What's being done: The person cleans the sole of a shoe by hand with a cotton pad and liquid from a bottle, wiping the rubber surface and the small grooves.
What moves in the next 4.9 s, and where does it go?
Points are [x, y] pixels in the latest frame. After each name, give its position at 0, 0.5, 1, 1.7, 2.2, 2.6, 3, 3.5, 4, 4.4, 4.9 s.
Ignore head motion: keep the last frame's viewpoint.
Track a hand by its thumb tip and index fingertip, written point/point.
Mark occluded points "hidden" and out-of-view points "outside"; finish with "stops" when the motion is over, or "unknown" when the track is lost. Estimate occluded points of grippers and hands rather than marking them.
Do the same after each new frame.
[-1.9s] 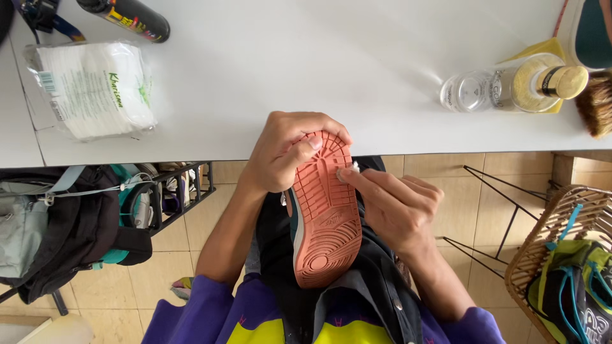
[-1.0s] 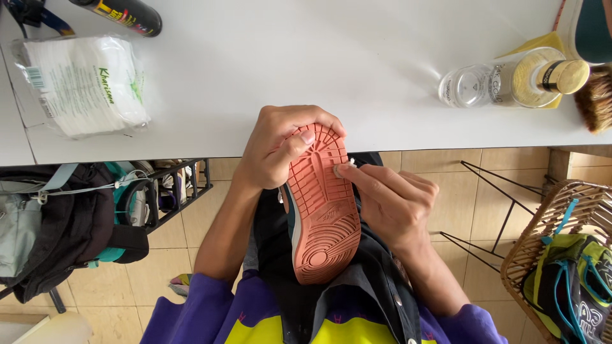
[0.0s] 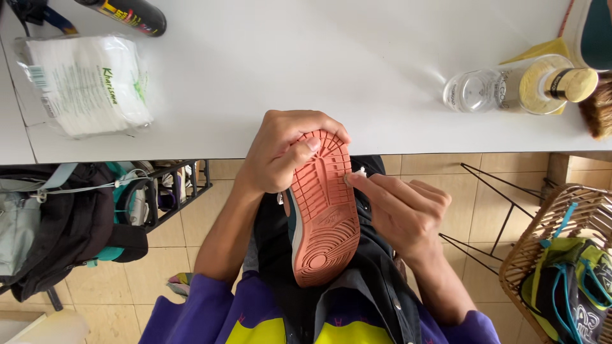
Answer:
small crumpled white cotton pad: [355, 175] [348, 170] [345, 171] [342, 165] [343, 168] [343, 164] [348, 167] [339, 153] [342, 160] [340, 155] [348, 158]
left hand: [316, 145]/[344, 145] [315, 145]/[344, 144] [316, 141]/[347, 139] [315, 146]/[344, 145] [310, 149]/[341, 146] [312, 149]/[344, 144] [311, 147]/[343, 144] [309, 140]/[346, 141] [304, 131]/[346, 141] [309, 133]/[349, 141] [309, 137]/[345, 142]
right hand: [375, 174]/[352, 181] [366, 167]/[344, 173] [365, 169]/[342, 174] [361, 164]/[337, 167] [363, 168]/[342, 170] [359, 165]/[341, 168] [366, 166]/[346, 169] [359, 154]/[332, 156] [367, 161]/[340, 165] [365, 155]/[334, 157] [370, 158]/[345, 164]

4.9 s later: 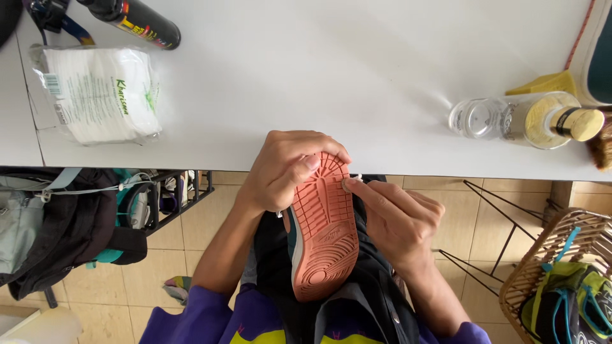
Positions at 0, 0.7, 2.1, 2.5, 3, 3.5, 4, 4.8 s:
teal sneaker with salmon-pink sole: [323, 225] [320, 219] [310, 218] stops
small crumpled white cotton pad: [352, 181] [336, 170] [338, 172] [344, 172] [329, 175] [338, 176] [325, 176] [331, 185]
left hand: [315, 162]/[349, 166] [310, 161]/[347, 164] [300, 154]/[347, 157] [303, 154]/[346, 158] [301, 150]/[347, 151] [303, 154]/[347, 158] stops
right hand: [374, 181]/[349, 187] [358, 167]/[334, 172] [359, 172]/[334, 179] [358, 167]/[339, 176] [346, 170]/[325, 179] [360, 172]/[336, 179] [340, 172]/[316, 180] [346, 179]/[325, 189]

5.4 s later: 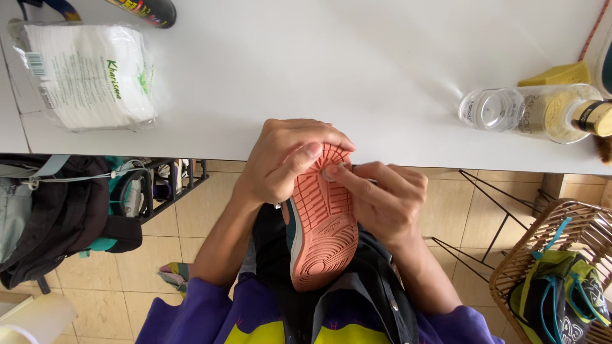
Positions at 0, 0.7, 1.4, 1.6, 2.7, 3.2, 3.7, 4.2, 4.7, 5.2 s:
small crumpled white cotton pad: [331, 171] [336, 202] [339, 207] [336, 201] [329, 212] [328, 211] [323, 205] [330, 199] [360, 162] [367, 162]
left hand: [321, 147]/[361, 149] [311, 147]/[349, 151] [314, 141]/[349, 144] [315, 137]/[352, 141] [309, 136]/[350, 137] [311, 135]/[348, 134] [311, 138]/[347, 137] [314, 144]/[346, 140] [360, 175]/[362, 160] [360, 176]/[357, 163]
right hand: [354, 168]/[328, 171] [354, 202]/[325, 205] [361, 216]/[330, 215] [356, 211]/[326, 208] [355, 221]/[327, 224] [347, 219]/[320, 216] [343, 210]/[318, 210] [358, 200]/[331, 202] [367, 158]/[369, 152] [362, 162]/[363, 153]

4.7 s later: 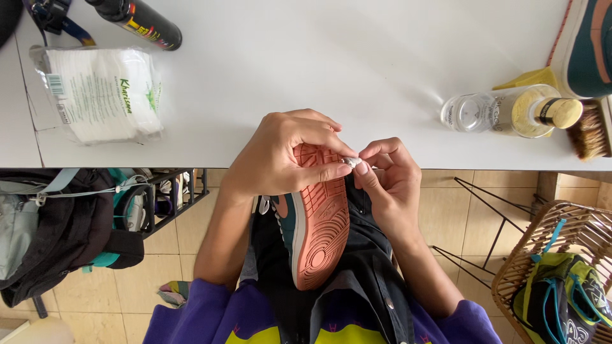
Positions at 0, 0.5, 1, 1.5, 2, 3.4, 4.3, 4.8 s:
teal sneaker with salmon-pink sole: [316, 215] [319, 214] [324, 221] [325, 224] [328, 224] [325, 214] [322, 209] [321, 211]
small crumpled white cotton pad: [351, 162] [357, 162] [367, 161] [362, 152] [362, 157] [328, 204] [336, 192] [334, 196]
left hand: [350, 172]/[351, 159] [350, 174]/[347, 162] [360, 166]/[350, 161] [354, 173]/[357, 157] [357, 170]/[355, 160] [319, 145]/[347, 144] stops
right hand: [358, 160]/[360, 154] [353, 162]/[354, 155] [367, 161]/[373, 156] [367, 165]/[362, 165] [371, 163]/[367, 168] [347, 211]/[321, 210] [358, 200]/[336, 199] [351, 206]/[331, 208]

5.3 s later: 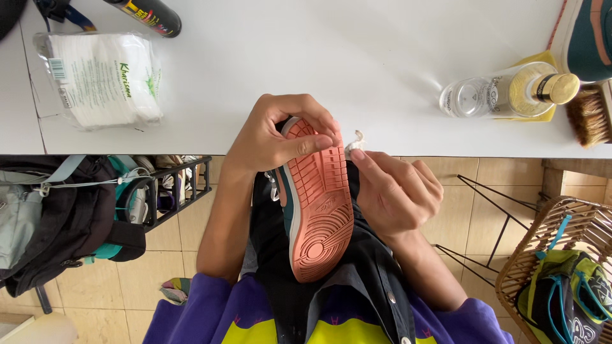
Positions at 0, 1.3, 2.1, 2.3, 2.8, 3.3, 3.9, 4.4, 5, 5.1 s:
teal sneaker with salmon-pink sole: [317, 199] [316, 188] [319, 190] [320, 189] [321, 187] [319, 191] [312, 190] [296, 206] [301, 209] [298, 210]
small crumpled white cotton pad: [354, 146] [319, 169] [344, 176] [331, 187] [337, 174] [330, 189] [344, 172] [340, 180] [301, 183] [298, 186]
left hand: [337, 146]/[342, 131] [310, 98]/[341, 114] [304, 109]/[333, 120] [313, 106]/[340, 119] [329, 102]/[349, 117] [323, 106]/[345, 123] [296, 112]/[328, 109] [255, 140]/[305, 134] [279, 124]/[315, 126] [272, 126]/[312, 126]
right hand: [367, 149]/[353, 155] [331, 176]/[319, 174] [361, 174]/[346, 176] [351, 187]/[340, 194] [363, 189]/[343, 180] [336, 178]/[342, 199] [347, 167]/[342, 160] [343, 174]/[337, 167] [314, 186]/[305, 187] [311, 191]/[308, 188]

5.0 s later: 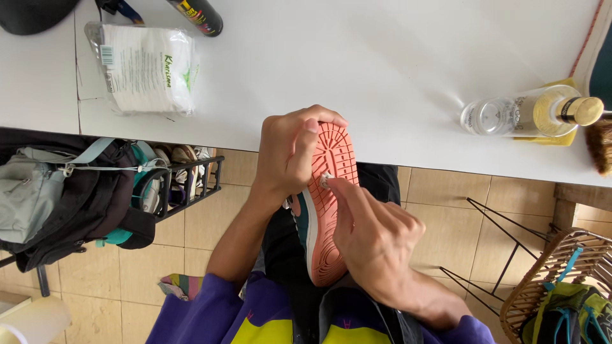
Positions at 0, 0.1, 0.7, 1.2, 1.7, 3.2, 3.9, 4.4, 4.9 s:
teal sneaker with salmon-pink sole: [325, 204] [323, 204] [336, 203] [337, 200] [339, 201] [382, 198] [372, 200] [374, 202] [361, 208]
small crumpled white cotton pad: [325, 180] [322, 183] [375, 172] [385, 168] [386, 168] [435, 142] [425, 144] [415, 155] [397, 144]
thin toothpick-like pick: hidden hidden hidden hidden hidden [459, 141] [444, 150] [445, 149] hidden
left hand: [315, 120]/[344, 127] [310, 120]/[342, 127] [307, 132]/[353, 139] [323, 127]/[356, 132] [342, 146]/[365, 132] [435, 153]/[439, 140] [425, 143]/[422, 144] [419, 148]/[414, 147] [395, 151]/[399, 136]
right hand: [338, 184]/[329, 184] [334, 189]/[331, 185] [383, 170]/[379, 158] [393, 162]/[388, 148] [394, 164]/[388, 150] [446, 144]/[436, 147] [426, 147]/[429, 147] [422, 151]/[422, 150] [412, 158]/[406, 158]

